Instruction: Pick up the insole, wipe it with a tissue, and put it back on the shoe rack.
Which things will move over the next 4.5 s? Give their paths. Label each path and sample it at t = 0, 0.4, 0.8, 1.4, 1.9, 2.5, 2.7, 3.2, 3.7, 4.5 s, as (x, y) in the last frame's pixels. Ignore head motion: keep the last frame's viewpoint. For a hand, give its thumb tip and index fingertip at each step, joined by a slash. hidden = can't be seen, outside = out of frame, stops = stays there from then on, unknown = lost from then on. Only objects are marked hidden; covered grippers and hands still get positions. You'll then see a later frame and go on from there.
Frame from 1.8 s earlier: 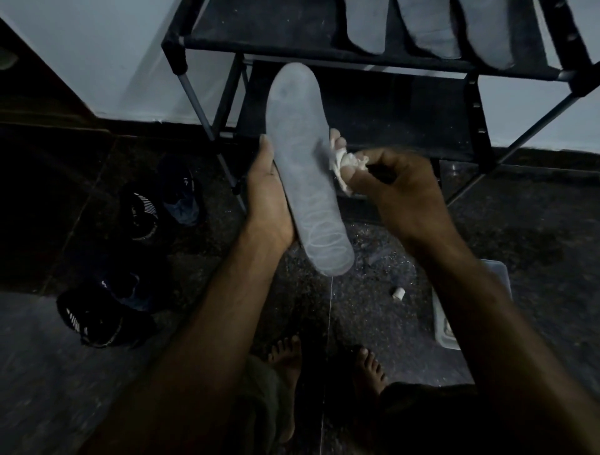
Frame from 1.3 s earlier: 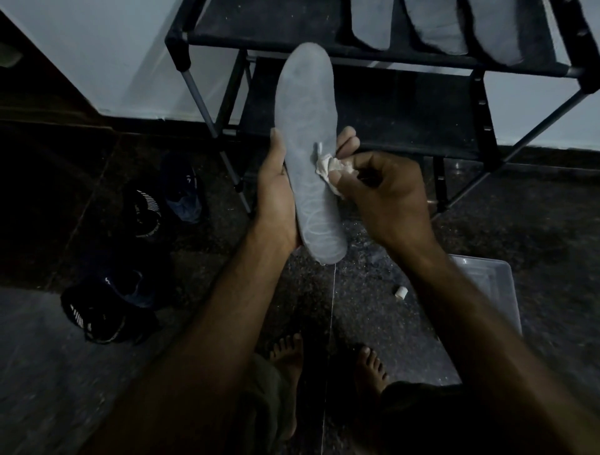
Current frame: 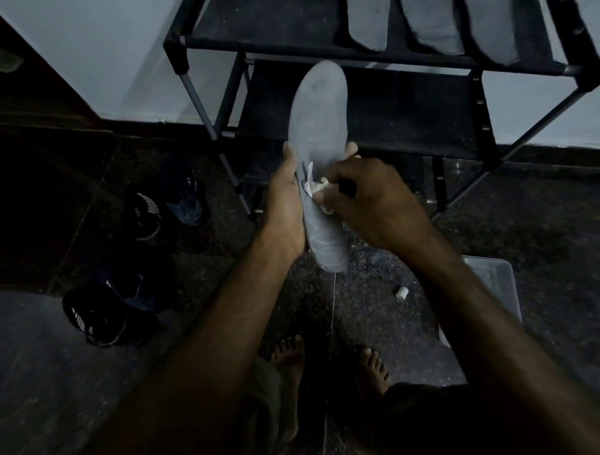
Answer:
grey insole: (320, 159) (348, 173) (337, 159) (349, 184) (324, 161) (320, 158) (340, 169) (334, 152) (327, 147) (325, 160)
crumpled white tissue: (316, 187) (341, 152) (324, 172) (348, 155) (383, 128) (317, 184) (342, 152) (327, 155) (308, 169) (338, 146)
left hand: (288, 146)/(339, 158) (320, 153)/(360, 163) (310, 154)/(350, 167) (325, 158)/(362, 172) (292, 140)/(334, 152) (288, 142)/(325, 161) (311, 149)/(353, 167) (300, 147)/(346, 158) (300, 160)/(334, 163) (300, 145)/(335, 172)
right hand: (316, 191)/(320, 197) (343, 148)/(345, 156) (328, 169)/(325, 168) (353, 154)/(353, 164) (385, 131)/(377, 134) (323, 183)/(326, 186) (358, 153)/(354, 160) (342, 157)/(338, 165) (321, 168)/(315, 168) (337, 147)/(335, 150)

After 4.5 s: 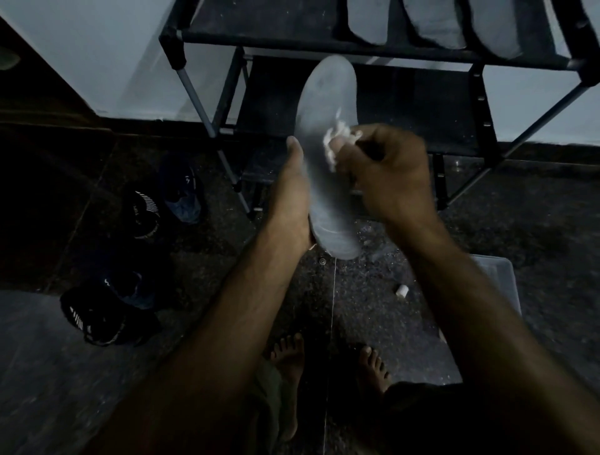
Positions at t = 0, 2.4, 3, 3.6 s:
grey insole: (324, 156) (311, 150) stops
crumpled white tissue: (338, 141) (303, 190) stops
left hand: (299, 140)/(335, 168) (285, 150)/(311, 155) (285, 146)/(322, 152) (288, 150)/(324, 155)
right hand: (338, 141)/(335, 145) (304, 196)/(299, 193) (302, 202)/(295, 197) (306, 191)/(299, 189)

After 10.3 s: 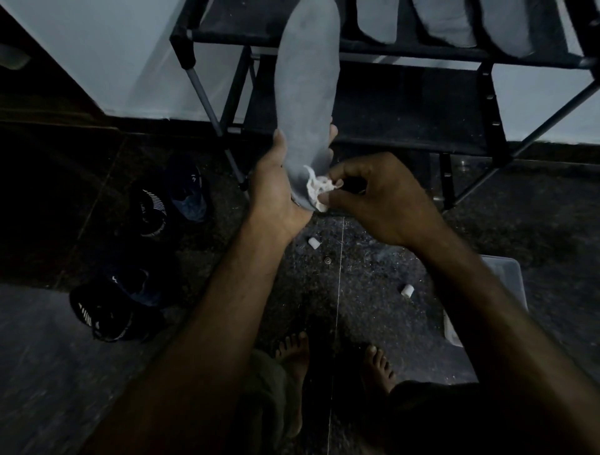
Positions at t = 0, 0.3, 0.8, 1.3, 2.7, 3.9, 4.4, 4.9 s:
grey insole: (307, 103) (329, 107) (321, 105) (317, 107) (313, 103) (320, 101) stops
crumpled white tissue: (321, 188) (321, 168) (315, 169) (309, 167) (351, 143) (308, 187) (309, 185) (310, 181)
left hand: (279, 137)/(319, 137) (304, 141)/(332, 155) (297, 140)/(333, 157) (293, 148)/(328, 146) (291, 137)/(331, 138) (295, 137)/(323, 139) (303, 139)/(322, 147) (297, 138)/(323, 152)
right hand: (319, 194)/(316, 185) (328, 171)/(326, 171) (320, 177)/(318, 174) (315, 174)/(312, 174) (350, 157)/(344, 151) (312, 195)/(305, 184) (308, 195)/(304, 191) (304, 193)/(304, 189)

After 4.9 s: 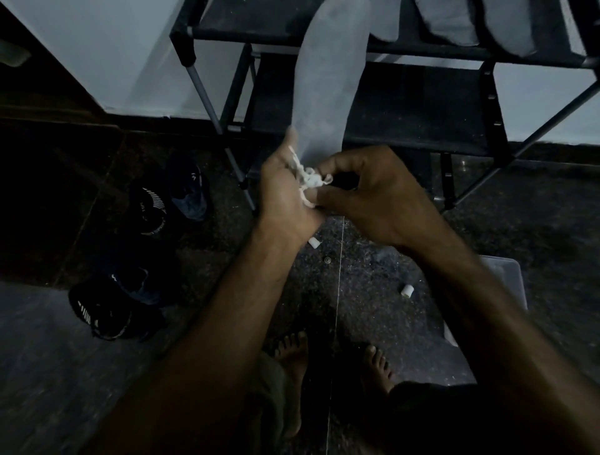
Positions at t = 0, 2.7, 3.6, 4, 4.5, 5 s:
grey insole: (324, 99) (342, 134) (325, 181) (331, 193) (344, 201) (351, 203)
crumpled white tissue: (310, 180) (328, 155) (337, 151) (322, 169) (339, 154) (346, 149)
left hand: (297, 136)/(323, 150) (314, 154)/(339, 160) (296, 131)/(342, 149) (307, 142)/(345, 151) (328, 149)/(359, 164) (329, 152)/(372, 159)
right hand: (305, 191)/(304, 188) (332, 156)/(328, 158) (346, 155)/(352, 151) (326, 174)/(321, 167) (336, 162)/(333, 159) (344, 158)/(340, 154)

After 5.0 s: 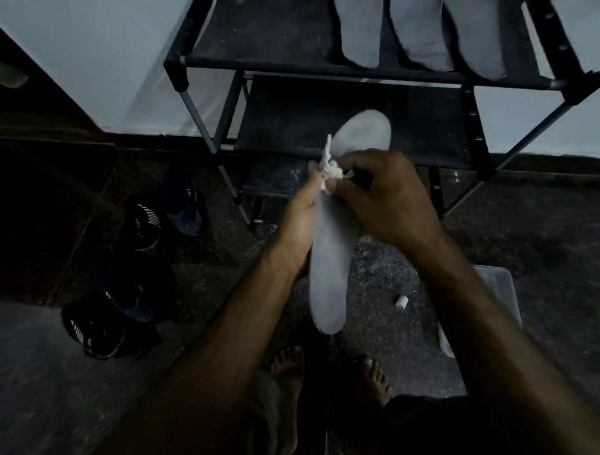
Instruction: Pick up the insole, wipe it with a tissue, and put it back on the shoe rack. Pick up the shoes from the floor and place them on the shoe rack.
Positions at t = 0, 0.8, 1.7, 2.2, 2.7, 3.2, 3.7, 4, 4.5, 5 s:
grey insole: (337, 220) (307, 198) (306, 27) (308, 39) (308, 43) (307, 29) (307, 29) (307, 29) hidden hidden
crumpled white tissue: (331, 169) (332, 191) outside outside (325, 7) (387, 7) outside (567, 277) (480, 323) (469, 323)
left hand: (315, 171)/(356, 178) (283, 139)/(329, 166) outside (286, 5)/(281, 17) (286, 12)/(280, 25) outside (536, 191)/(532, 179) (530, 276)/(527, 264) (458, 297)/(455, 288) (435, 302)/(433, 295)
right hand: (329, 178)/(326, 174) (327, 206)/(320, 200) outside (309, 13)/(318, 13) (310, 27)/(319, 22) (374, 31)/(380, 32) (573, 192)/outside (557, 290)/(563, 301) (479, 329)/(479, 333) (471, 332)/(474, 334)

